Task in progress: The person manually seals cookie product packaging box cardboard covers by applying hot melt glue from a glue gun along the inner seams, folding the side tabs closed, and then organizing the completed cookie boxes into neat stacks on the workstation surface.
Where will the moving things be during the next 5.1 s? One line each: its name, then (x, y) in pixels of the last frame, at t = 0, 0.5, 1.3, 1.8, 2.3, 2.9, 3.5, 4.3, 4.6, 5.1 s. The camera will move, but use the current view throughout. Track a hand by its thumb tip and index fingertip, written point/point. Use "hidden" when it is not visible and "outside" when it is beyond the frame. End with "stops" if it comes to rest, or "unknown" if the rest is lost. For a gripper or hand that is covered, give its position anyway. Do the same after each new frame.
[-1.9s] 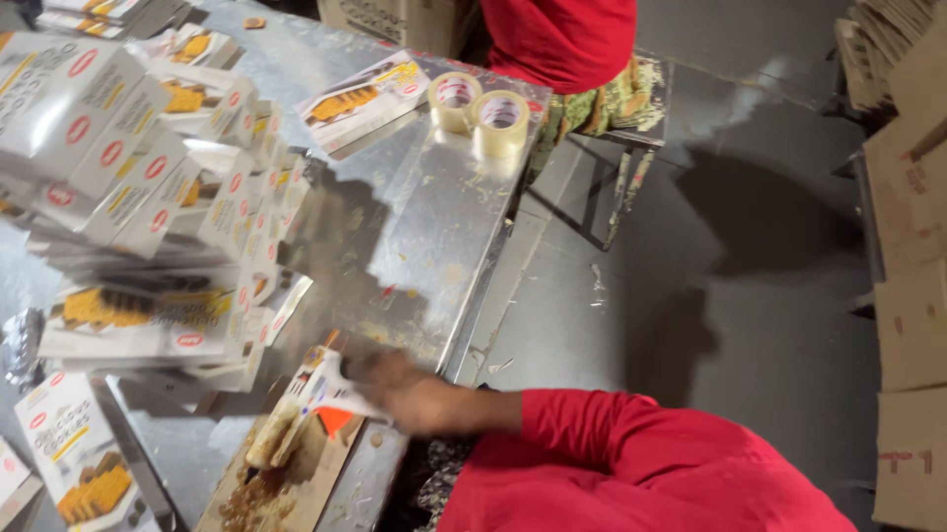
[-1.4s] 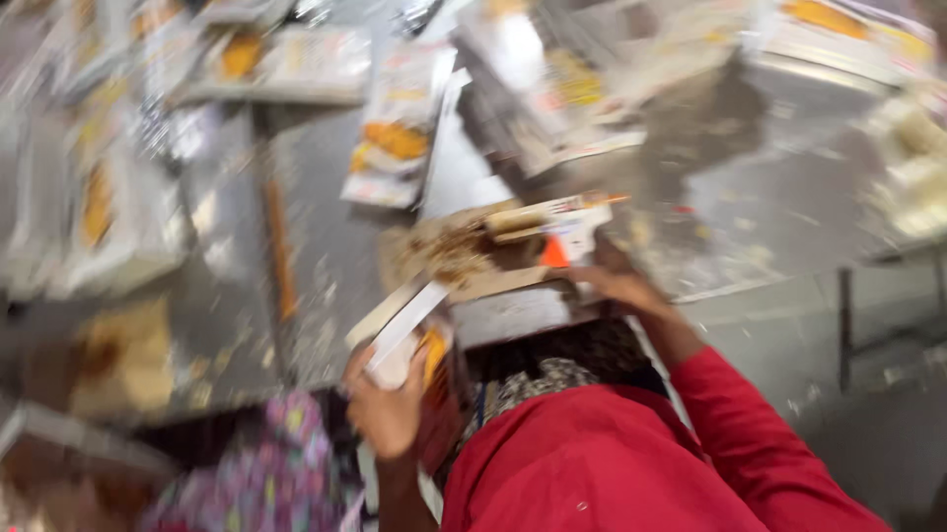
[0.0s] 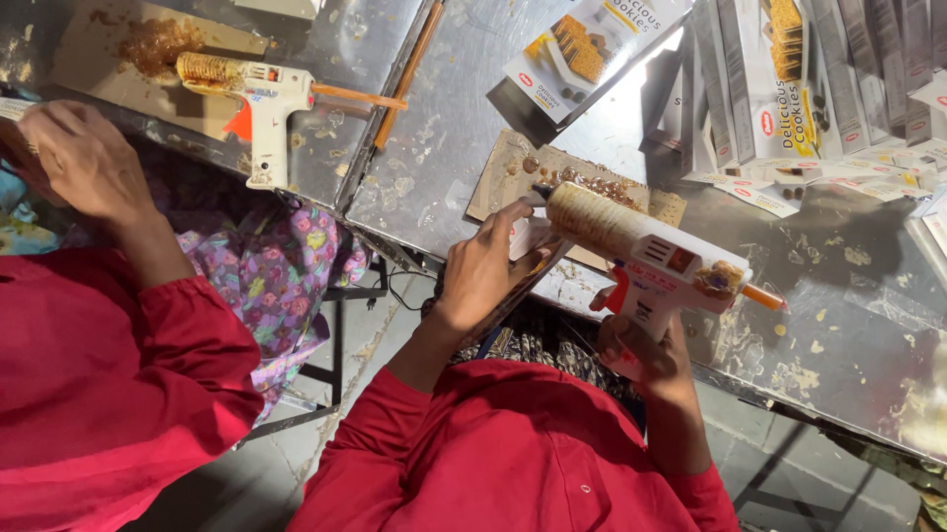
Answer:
white hot glue gun: (658, 259) (685, 267) (690, 254) (691, 249) stops
white cookie box: (528, 266) (531, 260) (531, 271) (618, 335) (623, 346) (619, 356) (620, 348) (809, 81) (792, 82) (792, 82)
white cookie box: (592, 52) (592, 52) (592, 52) (592, 52) (592, 52) (592, 52) (592, 52) (592, 52) (592, 52) (601, 25)
left hand: (537, 254)/(517, 204) (544, 254)/(519, 205) (548, 250)/(513, 195) (631, 286)/(584, 226) (601, 267)/(579, 205) (605, 290)/(621, 222) (600, 293)/(582, 230) (770, 86)/(743, 61) (650, 102)/(646, 62) (545, 52)/(560, 23)
right hand: (620, 323)/(620, 274) (643, 321)/(648, 276) (666, 301)/(672, 285) (719, 284)/(732, 248) (683, 298)/(735, 238) (668, 306)/(682, 256) (672, 305)/(697, 257) (790, 358)/(823, 356) (780, 354)/(812, 349) (769, 346)/(794, 342)

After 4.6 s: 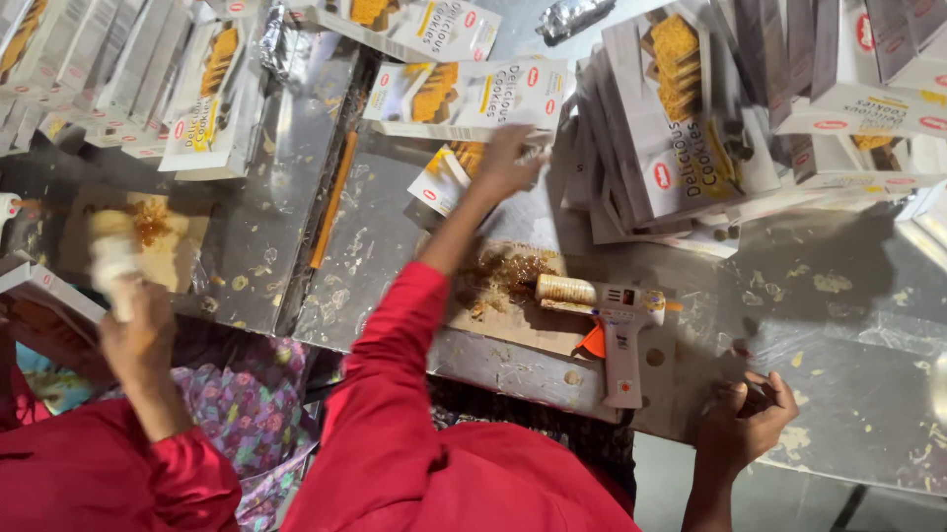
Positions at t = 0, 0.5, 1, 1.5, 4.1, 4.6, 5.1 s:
white cookie box: (451, 174) (474, 109) (452, 71) (393, 49) hidden hidden hidden
white cookie box: hidden hidden hidden hidden hidden (220, 125) (343, 137)
left hand: (550, 158)/(538, 121) (450, 133)/(455, 106) (433, 110)/(462, 92) (451, 84)/(472, 74) (350, 181)/(351, 181) (244, 167)/(233, 166) (292, 75)/(299, 80)
right hand: (742, 389)/(775, 379) (730, 381)/(755, 373) (726, 373)/(749, 365) (717, 348)/(743, 336) unknown

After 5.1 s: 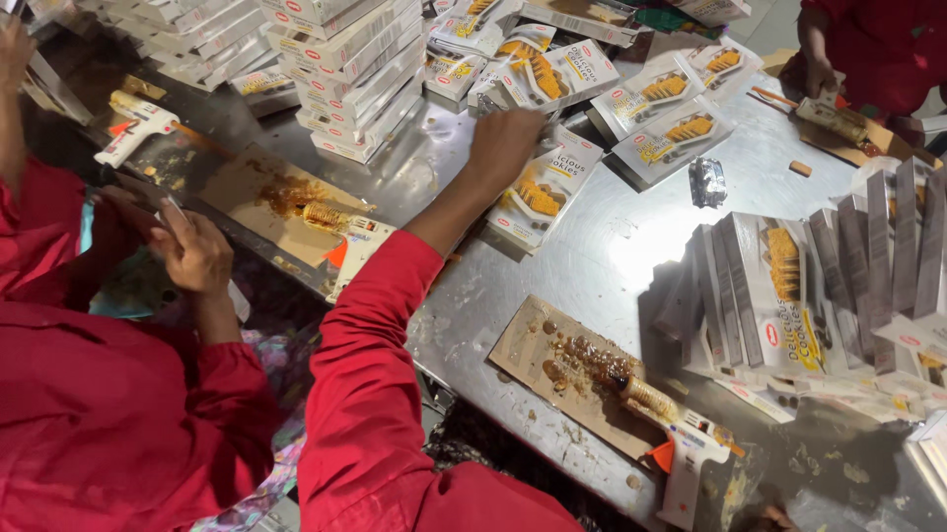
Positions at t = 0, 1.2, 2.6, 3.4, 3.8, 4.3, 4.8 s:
white hot glue gun: (688, 436) hidden (669, 449) (658, 431) (659, 433) (692, 459) hidden
white cookie box: (540, 188) outside (521, 438) (510, 433) (506, 430) (511, 460) (582, 502)
left hand: (533, 129)/(533, 134) (562, 380)/(567, 382) (541, 406)/(519, 353) (536, 408)/(528, 355) (543, 409)/(527, 358) (560, 409)/(529, 356) (588, 407)/(576, 381)
right hand: (794, 505)/(833, 495) (701, 439)/(689, 413) (639, 515)/(648, 456) (623, 488)/(630, 446) (628, 495)/(642, 458) (701, 476)/(730, 465) (653, 450)/(688, 430)

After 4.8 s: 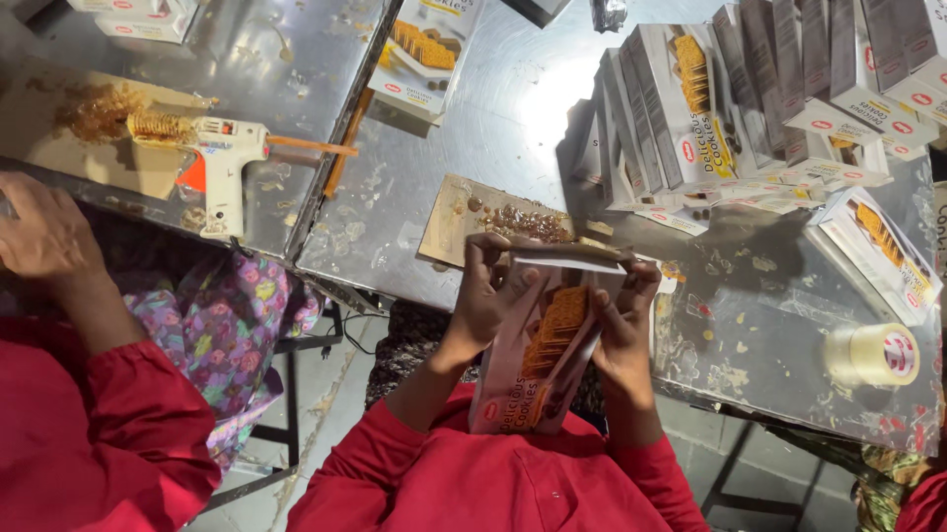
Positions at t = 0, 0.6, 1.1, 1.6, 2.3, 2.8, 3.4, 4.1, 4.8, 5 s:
white cookie box: (545, 340) (540, 356) (564, 335) (697, 83) (716, 83) stops
white cookie box: (426, 47) (426, 47) (426, 47) (426, 47) (487, 23) outside outside hidden hidden hidden
left hand: (532, 270)/(516, 250) (531, 287)/(550, 241) (537, 320)/(502, 247) (678, 113)/(664, 57) (432, 91)/(429, 85) outside outside (547, 57)/(574, 11) (534, 75)/outside (545, 42)/outside
right hand: (598, 295)/(626, 268) (582, 311)/(574, 275) (606, 299)/(630, 278) (727, 362)/(758, 362) (691, 400)/(700, 393) (691, 381)/(702, 374) (698, 374)/(696, 366) (687, 324)/(691, 313) (702, 352)/(721, 331) (702, 372)/(721, 360)

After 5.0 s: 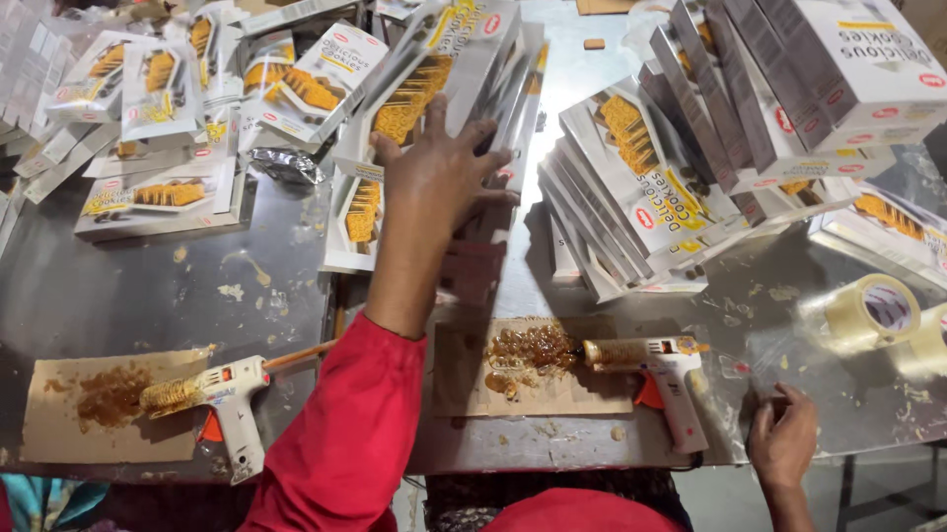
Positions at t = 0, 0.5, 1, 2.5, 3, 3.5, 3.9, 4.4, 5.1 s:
stack of cookie boxes: (459, 155) (459, 155) (459, 155) (502, 167) (505, 160) (582, 155) (657, 146) (717, 167) (706, 148)
white cookie box: hidden hidden hidden (420, 117) (420, 117) (420, 117) (420, 117) (420, 117) (469, 159)
left hand: (480, 195)/(499, 136) (502, 189)/(536, 166) (425, 155)/(423, 151) (421, 230)/(426, 219) (468, 240)/(455, 212) (527, 236)/(506, 197) (645, 209)/(624, 179) (676, 193)/(665, 192) (461, 184)/(428, 125)
right hand: (766, 405)/(780, 387) (751, 401)/(764, 384) (747, 399)/(761, 382) (728, 411)/(731, 391) (716, 413)/(718, 395) (721, 412)/(726, 401) (702, 423)/(720, 398) (718, 415)/(723, 394) (726, 410)/(729, 390)

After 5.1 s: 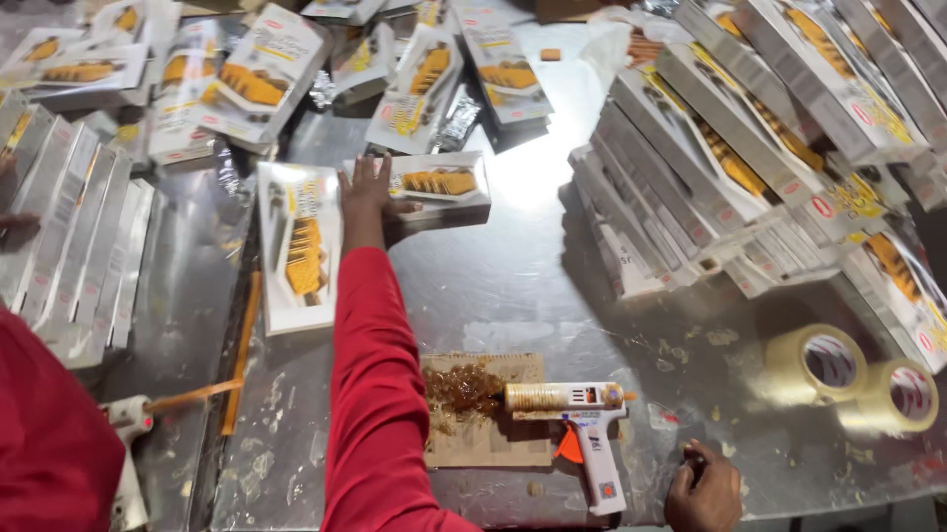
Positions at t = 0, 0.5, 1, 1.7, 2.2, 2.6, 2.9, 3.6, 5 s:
white cookie box: (422, 189) (535, 250) (564, 248) (851, 97) hidden hidden hidden hidden hidden
white cookie box: (300, 244) (300, 244) (300, 244) (300, 244) (300, 244) (300, 244) (344, 268) hidden outside
left hand: (420, 213)/(387, 152) (546, 256)/(494, 221) (536, 219)/(501, 197) (712, 89)/(691, 77) (509, 433)/(518, 392) (380, 400)/(360, 375) (366, 307)/(368, 284) (292, 136)/(274, 128) outside
right hand: (690, 465)/(694, 443) (684, 445)/(687, 425) (683, 456)/(690, 434) (688, 464)/(689, 449) (712, 443)/(711, 431) (732, 437)/(730, 418) (734, 438)/(734, 424) (737, 432)/(737, 424) outside/(576, 506)

